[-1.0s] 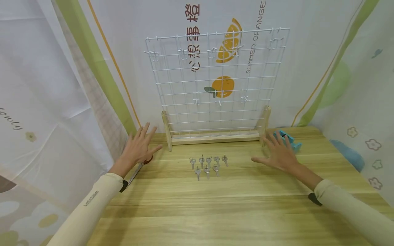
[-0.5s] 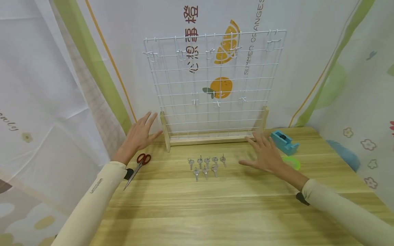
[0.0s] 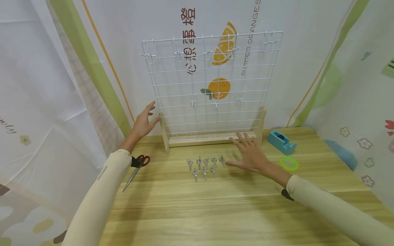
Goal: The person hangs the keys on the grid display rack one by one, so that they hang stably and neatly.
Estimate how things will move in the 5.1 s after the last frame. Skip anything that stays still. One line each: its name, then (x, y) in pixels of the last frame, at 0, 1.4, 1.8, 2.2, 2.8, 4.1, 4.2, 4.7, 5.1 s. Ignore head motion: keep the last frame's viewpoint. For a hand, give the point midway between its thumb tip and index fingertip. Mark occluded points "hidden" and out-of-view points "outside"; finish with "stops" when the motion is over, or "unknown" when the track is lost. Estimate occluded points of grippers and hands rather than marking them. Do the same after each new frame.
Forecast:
silver key with ring: (190, 164) (190, 164) (190, 164) (190, 164) (189, 164) (178, 133) (175, 126) (160, 98) (151, 77)
right hand: (229, 151) (197, 154) (191, 156) (188, 160) (187, 160) (176, 128) (172, 121) (158, 89) (147, 67)

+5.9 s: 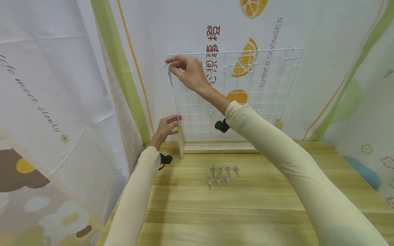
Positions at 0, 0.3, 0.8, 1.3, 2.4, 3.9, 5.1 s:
right hand: (167, 64) (167, 65) (172, 67) (186, 80) (212, 127) (215, 162) (213, 161)

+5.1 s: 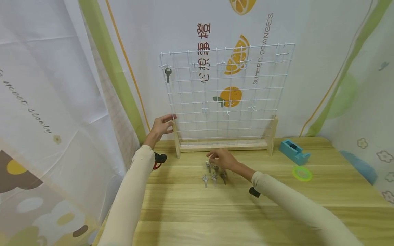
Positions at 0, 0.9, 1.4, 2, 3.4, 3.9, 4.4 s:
silver key with ring: (208, 165) (207, 140) (201, 123) (195, 96) (193, 75) stops
right hand: (209, 160) (206, 137) (201, 117) (195, 89) (193, 66) (198, 75) (204, 93)

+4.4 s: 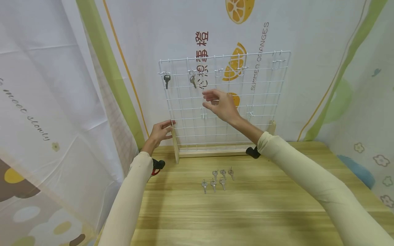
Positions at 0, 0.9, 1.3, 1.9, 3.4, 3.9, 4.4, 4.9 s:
silver key with ring: (215, 174) (215, 174) (215, 174) (215, 174) (216, 171) (217, 163) (218, 145) (218, 119)
right hand: (203, 98) (213, 127) (216, 143) (219, 159) (216, 167) (216, 158) (218, 140) (218, 113)

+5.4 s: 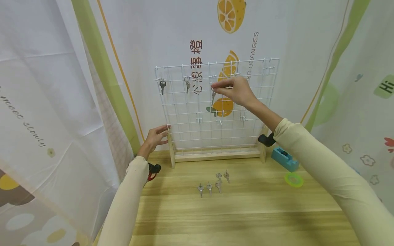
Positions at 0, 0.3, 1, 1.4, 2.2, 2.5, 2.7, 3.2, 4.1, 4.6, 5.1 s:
silver key with ring: (213, 96) (215, 85) stops
right hand: (214, 88) (215, 78) (214, 76) (215, 76) (219, 93) (221, 106) (222, 114) (221, 134) (220, 163) (220, 170) (219, 177)

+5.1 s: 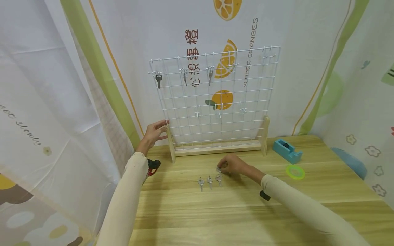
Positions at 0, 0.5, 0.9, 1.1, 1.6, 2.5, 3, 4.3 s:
silver key with ring: (219, 169) (219, 169) (219, 170) (219, 170) (218, 170) (223, 146) (226, 125) (238, 73)
right hand: (219, 171) (219, 168) (221, 167) (220, 167) (219, 167) (223, 141) (227, 119) (242, 62)

